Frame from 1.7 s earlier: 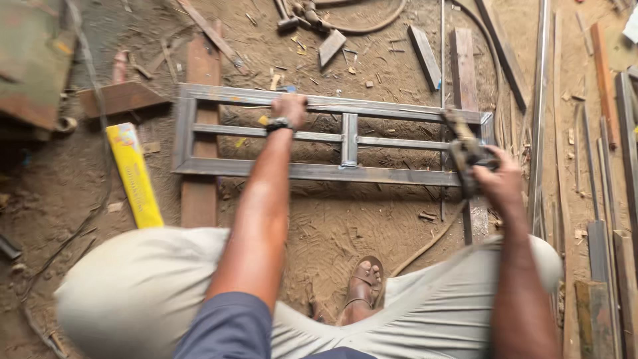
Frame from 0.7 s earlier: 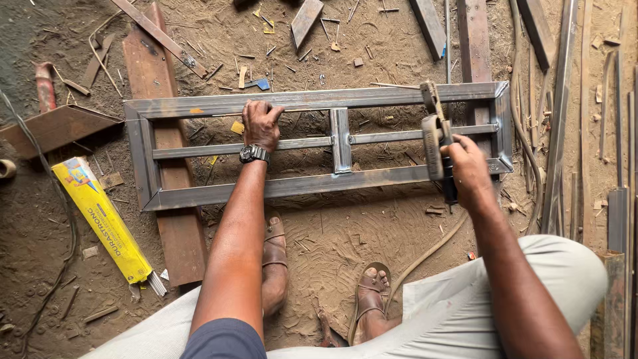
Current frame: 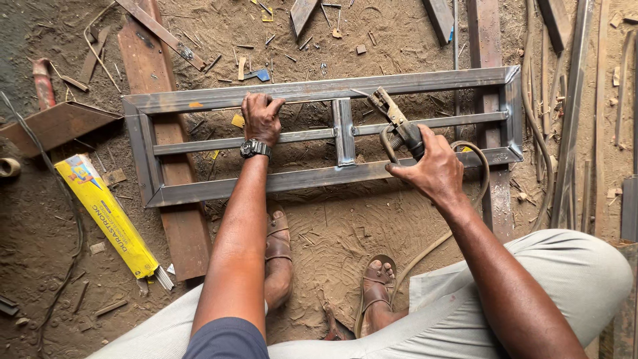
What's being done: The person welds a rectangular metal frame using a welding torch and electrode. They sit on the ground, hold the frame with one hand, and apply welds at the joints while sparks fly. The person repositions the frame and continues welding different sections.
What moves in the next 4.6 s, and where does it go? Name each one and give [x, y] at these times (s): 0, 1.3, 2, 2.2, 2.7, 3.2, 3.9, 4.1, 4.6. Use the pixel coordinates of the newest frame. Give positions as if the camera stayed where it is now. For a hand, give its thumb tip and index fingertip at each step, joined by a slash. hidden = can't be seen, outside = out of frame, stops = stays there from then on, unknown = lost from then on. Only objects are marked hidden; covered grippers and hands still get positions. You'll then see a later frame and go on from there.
welding electrode holder with cable: [402, 126] [397, 129] [398, 131] [397, 130] [397, 130] [401, 124] [388, 127] stops
right hand: [392, 168]/[420, 125] [388, 171]/[415, 128] [389, 174]/[415, 132] [390, 174]/[415, 133] [389, 174]/[414, 134] [389, 169]/[417, 126] [383, 170]/[405, 126] [381, 171]/[401, 126] [381, 172]/[400, 129]

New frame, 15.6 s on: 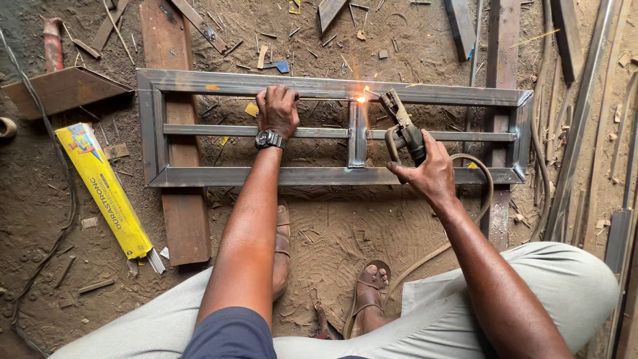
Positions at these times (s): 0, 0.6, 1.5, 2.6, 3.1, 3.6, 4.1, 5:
welding electrode holder with cable: [406, 126] [402, 130] [408, 131] [401, 129] [400, 129] [400, 130] [400, 130] [388, 127]
right hand: [389, 166]/[425, 127] [390, 171]/[421, 132] [397, 160]/[409, 149] [389, 168]/[420, 133] [387, 169]/[413, 134] [388, 170]/[415, 134] [389, 169]/[417, 133] [380, 168]/[407, 129]

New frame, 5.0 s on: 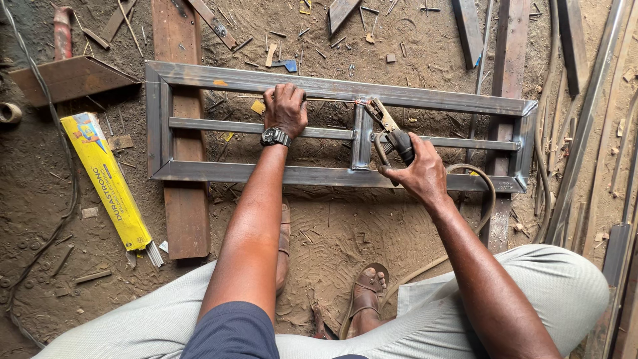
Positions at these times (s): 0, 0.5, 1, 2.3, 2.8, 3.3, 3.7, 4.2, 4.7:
welding electrode holder with cable: [393, 131] [391, 130] [391, 131] [415, 110] [327, 150] [238, 144] [225, 110] [225, 108] [221, 115]
thin welding filler rod: [329, 100] [329, 100] [324, 100] [296, 12] [165, 78] [10, 155] outside outside [4, 137]
left hand: [303, 100]/[303, 94] [302, 101]/[303, 95] [305, 99]/[305, 97] [284, 31]/[276, 20] unknown
right hand: [383, 171]/[411, 134] [380, 172]/[410, 133] [380, 171]/[408, 133] [401, 156]/[436, 112] [351, 197]/[351, 133] [255, 177]/[238, 120] [237, 146]/[227, 97] [247, 142]/[228, 97] [242, 146]/[222, 102]

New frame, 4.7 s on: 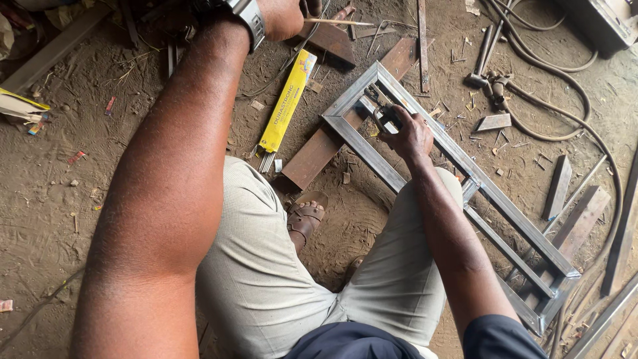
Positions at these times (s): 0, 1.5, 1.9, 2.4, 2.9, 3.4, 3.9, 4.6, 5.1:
left hand: [294, 14]/[289, 21] [283, 18]/[282, 23] [283, 23]/[289, 20] [291, 26]/[303, 21] [294, 29]/[304, 23] [291, 24]/[301, 20] [287, 26]/[302, 22] stops

